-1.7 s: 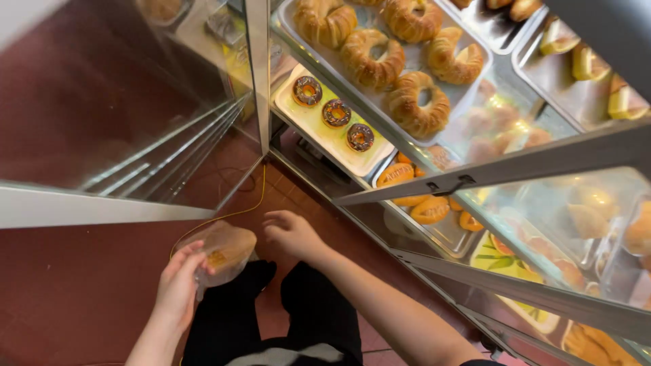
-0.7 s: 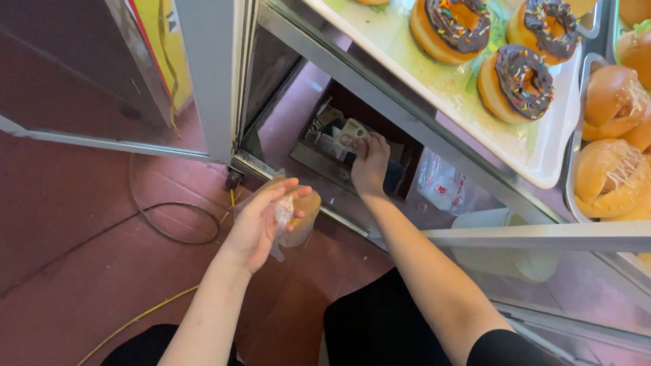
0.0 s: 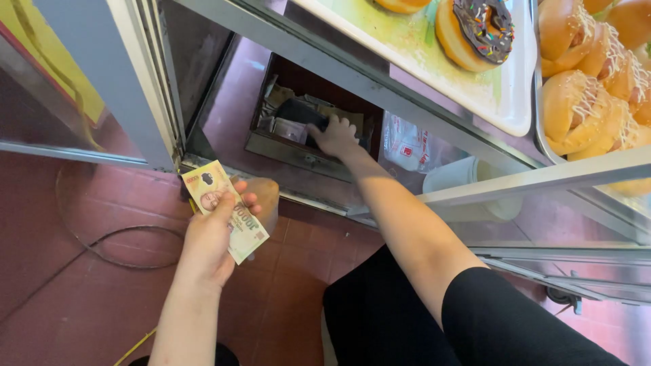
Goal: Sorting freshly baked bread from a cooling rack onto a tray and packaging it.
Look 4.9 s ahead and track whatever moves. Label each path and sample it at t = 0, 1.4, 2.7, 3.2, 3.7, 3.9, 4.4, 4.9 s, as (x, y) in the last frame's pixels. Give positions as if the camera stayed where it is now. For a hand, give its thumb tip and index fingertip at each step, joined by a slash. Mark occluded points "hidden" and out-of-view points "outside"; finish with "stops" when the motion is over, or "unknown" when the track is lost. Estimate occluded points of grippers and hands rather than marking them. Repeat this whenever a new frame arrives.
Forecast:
bread in clear plastic bag: (259, 201) (197, 253) hidden hidden hidden hidden hidden hidden
bunch of blue and yellow banknotes: (225, 210) (233, 231) hidden hidden hidden hidden hidden hidden
black wallet: (302, 113) (235, 90) hidden hidden hidden hidden hidden hidden
left hand: (228, 193)/(244, 187) (246, 218)/(251, 207) unknown
right hand: (312, 121)/(331, 110) (336, 110)/(340, 110) unknown

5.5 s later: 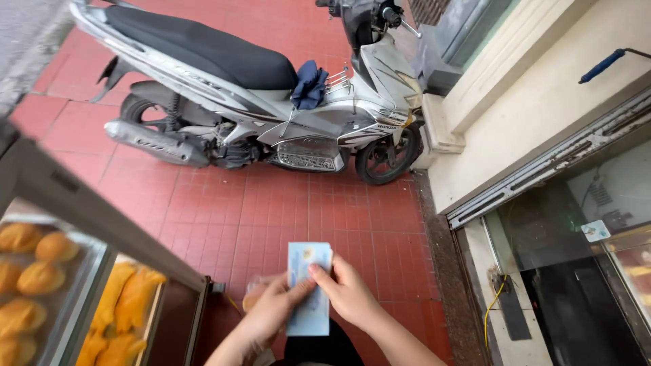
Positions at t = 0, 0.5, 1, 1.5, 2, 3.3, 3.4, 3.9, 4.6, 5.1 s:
bread in clear plastic bag: (258, 296) (196, 87) (69, 52) outside outside hidden hidden hidden hidden hidden
bunch of blue and yellow banknotes: (309, 288) (226, 95) (107, 39) outside outside hidden hidden hidden hidden hidden
left hand: (311, 279)/(321, 278) (217, 92)/(227, 98) (106, 49)/(112, 55) outside outside unknown
right hand: (314, 268)/(310, 263) (260, 103)/(254, 108) (102, 28)/(98, 35) outside outside unknown

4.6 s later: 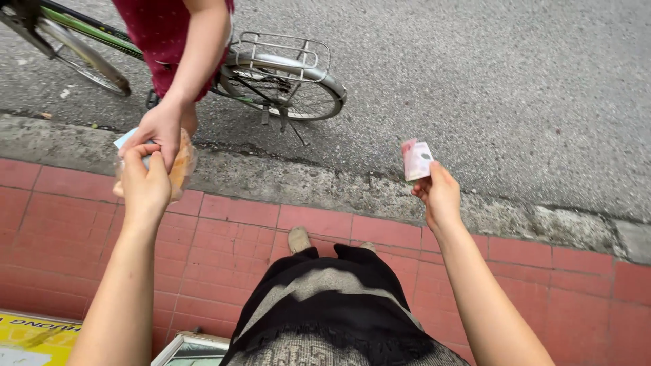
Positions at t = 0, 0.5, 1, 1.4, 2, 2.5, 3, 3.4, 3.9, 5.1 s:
bread in clear plastic bag: (177, 165) (140, 180) (108, 102) (88, 41) hidden hidden hidden hidden hidden hidden
bunch of blue and yellow banknotes: (128, 139) (121, 133) outside hidden hidden hidden hidden hidden hidden hidden
pink banknote: (417, 160) (403, 161) (408, 173) (447, 189) outside outside outside outside outside outside
left hand: (154, 152)/(151, 150) (115, 154)/(105, 152) (75, 147)/(62, 140) (225, 148)/(217, 135) outside/(640, 291) outside outside outside outside outside
right hand: (435, 164)/(423, 168) (422, 163)/(409, 169) (427, 177)/(414, 181) (480, 197)/(467, 198) outside outside outside outside outside outside

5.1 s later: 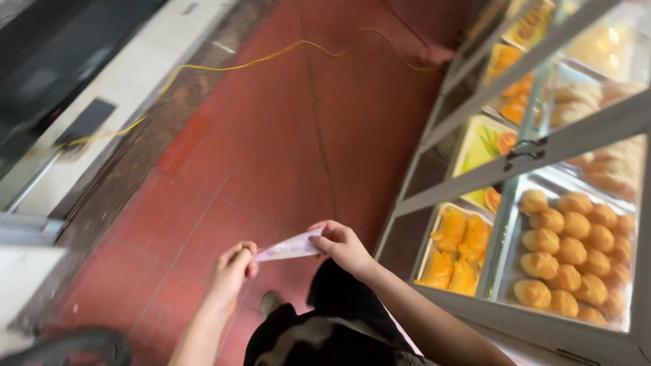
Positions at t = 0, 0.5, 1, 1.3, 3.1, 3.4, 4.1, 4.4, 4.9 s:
pink banknote: (290, 246) (408, 78) (475, 39) (501, 26) hidden hidden hidden hidden hidden
metal-framed glass cabinet door: hidden (538, 2) (538, 2) (538, 2) hidden outside outside outside outside
metal-framed glass cabinet door: hidden (569, 31) (569, 31) (569, 31) (569, 31) (564, 34) outside (601, 6) hidden
left hand: (251, 252)/(257, 255) (340, 73)/(343, 73) outside outside unknown
right hand: (315, 237)/(311, 235) (428, 97)/(426, 96) (477, 56)/(475, 58) (494, 35)/(491, 39) (453, 47)/(452, 47) outside outside outside outside

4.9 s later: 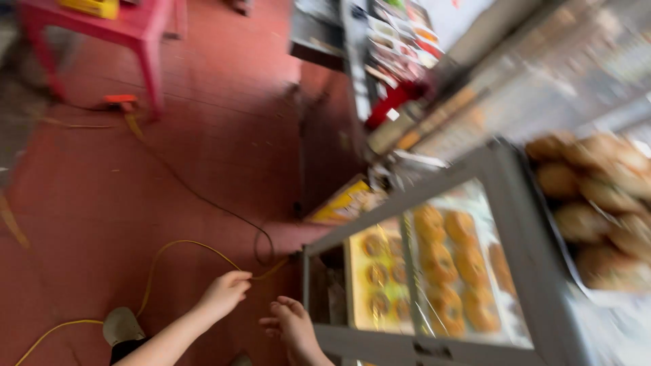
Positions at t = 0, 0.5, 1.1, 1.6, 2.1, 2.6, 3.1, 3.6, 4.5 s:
left hand: (244, 284)/(248, 276) outside unknown
right hand: (281, 304)/(281, 296) outside outside unknown

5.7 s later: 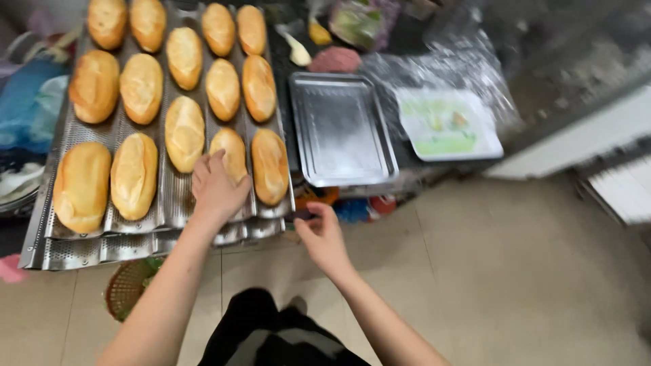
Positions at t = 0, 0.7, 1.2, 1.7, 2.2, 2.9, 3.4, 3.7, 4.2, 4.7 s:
golden bread roll: (228, 156) (235, 124) (324, 81) (313, 85) (318, 78) (313, 94) stops
golden bread roll: (270, 166) (265, 139) (339, 103) (336, 87) (333, 88) (335, 93) stops
golden bread roll: (223, 89) (223, 89) (223, 89) (223, 89) (223, 89) (223, 89) (227, 84) (228, 84) (229, 82) (247, 73)
golden bread roll: (258, 87) (258, 87) (258, 87) (258, 87) (258, 87) (258, 87) (258, 80) (260, 73) (278, 76) (374, 70)
left hand: (247, 181)/(220, 152) (250, 155)/(211, 130) (339, 103)/(313, 75) (329, 97)/(313, 75) (349, 90)/(324, 61) (263, 70)/(223, 66) (247, 91)/(214, 69) (246, 92)/(216, 70) (248, 93)/(218, 70) (265, 85)/(245, 59)
right hand: (298, 222)/(308, 206) (259, 146)/(283, 114) (343, 107)/(351, 90) (336, 93)/(347, 77) (338, 98)/(347, 88) (296, 100)/(295, 81) (253, 106)/(273, 59) (258, 96)/(271, 51) (286, 94)/(292, 58) (370, 77)/(385, 57)

